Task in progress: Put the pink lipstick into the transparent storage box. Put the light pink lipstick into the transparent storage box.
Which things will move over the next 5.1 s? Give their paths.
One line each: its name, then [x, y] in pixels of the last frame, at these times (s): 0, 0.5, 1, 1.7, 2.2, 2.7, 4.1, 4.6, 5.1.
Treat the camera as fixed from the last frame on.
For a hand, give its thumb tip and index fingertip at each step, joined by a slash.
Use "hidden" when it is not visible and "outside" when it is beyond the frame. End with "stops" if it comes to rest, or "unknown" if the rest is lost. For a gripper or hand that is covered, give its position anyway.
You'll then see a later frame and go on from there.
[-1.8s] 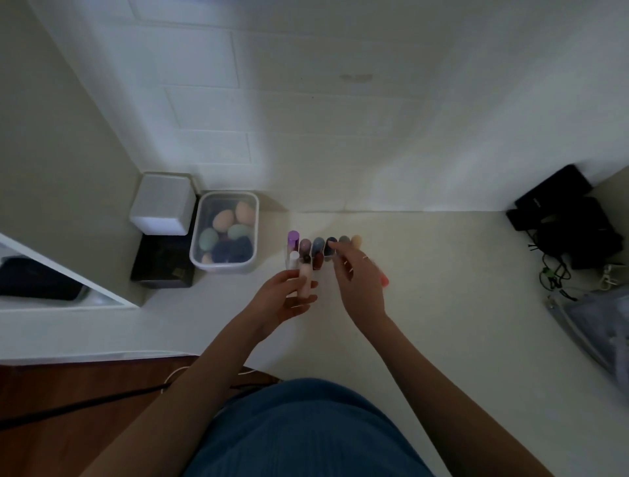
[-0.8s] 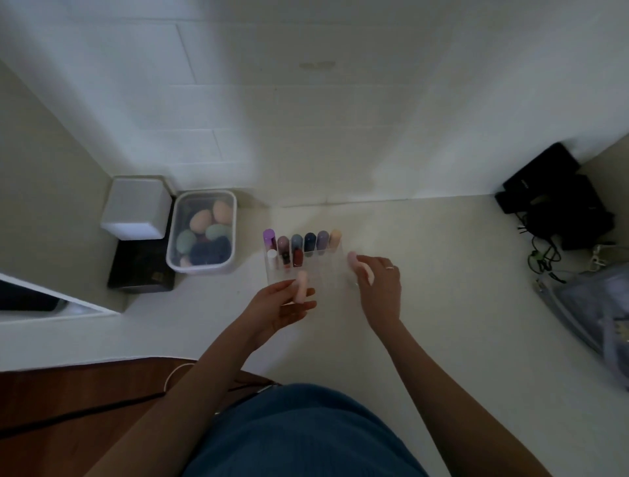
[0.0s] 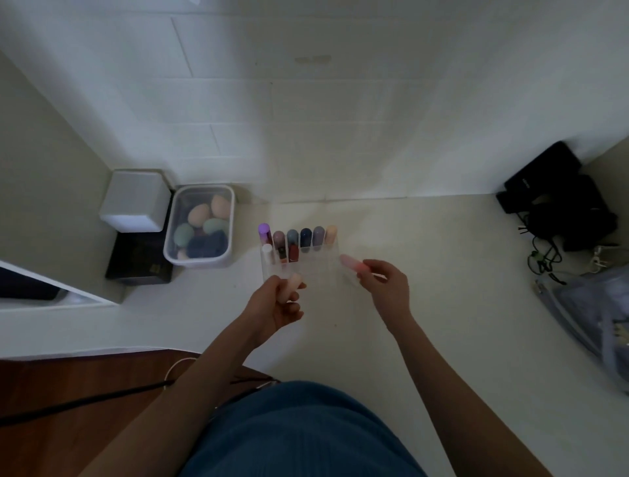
pink lipstick with coral end: [355, 265] [335, 283] [328, 277] [308, 253] stops
light pink lipstick: [289, 288] [299, 282] [292, 285] [288, 284] [321, 285] [317, 286] [321, 293] [320, 288] [315, 289]
left hand: [288, 281]/[307, 286] [317, 281]/[317, 282] [314, 289]/[313, 287] [291, 282]/[299, 279] [318, 297]/[324, 281] [306, 286]/[319, 286] [313, 296]/[322, 288] [312, 303]/[319, 287] [312, 294]/[313, 288]
right hand: [355, 264]/[361, 266] [348, 287]/[346, 273] [344, 269]/[343, 261] [317, 251]/[309, 245] [337, 277]/[330, 271] [333, 275]/[334, 278] [326, 263]/[335, 282] [337, 268]/[328, 279] [323, 273]/[321, 271]

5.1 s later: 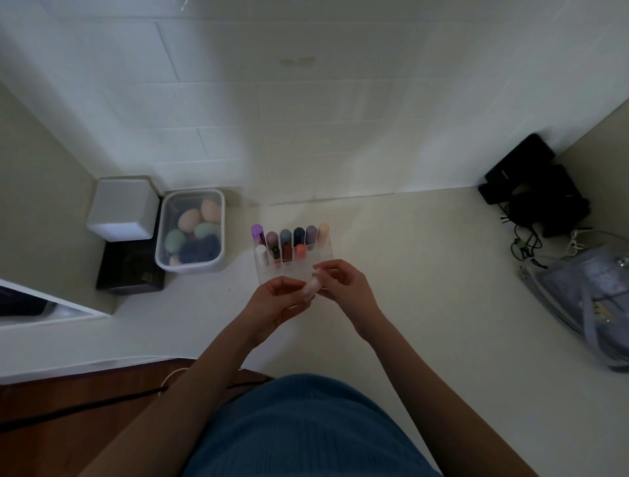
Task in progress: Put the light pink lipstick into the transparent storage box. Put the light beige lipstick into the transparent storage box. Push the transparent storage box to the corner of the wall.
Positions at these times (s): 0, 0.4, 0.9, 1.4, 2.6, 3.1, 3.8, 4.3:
light pink lipstick: [312, 286] [324, 241] [314, 248] stops
light beige lipstick: hidden hidden hidden [354, 281] [335, 260] [331, 236] [321, 239] [321, 239]
transparent lipstick storage box: [293, 260] [293, 260] [293, 260] [293, 260] [293, 260] [293, 260] [289, 252] [266, 220]
left hand: [308, 292]/[309, 286] [303, 291]/[301, 278] [299, 293]/[297, 279] [296, 293]/[295, 281] [315, 269]/[327, 271] [287, 281]/[298, 290] [281, 284]/[285, 279] [267, 262]/[253, 246]
right hand: [318, 270]/[315, 268] [324, 238]/[334, 228] [324, 248]/[320, 246] [351, 288]/[354, 270] [339, 253]/[343, 248] [329, 239]/[330, 235] [326, 262]/[326, 258] [298, 230]/[300, 227]

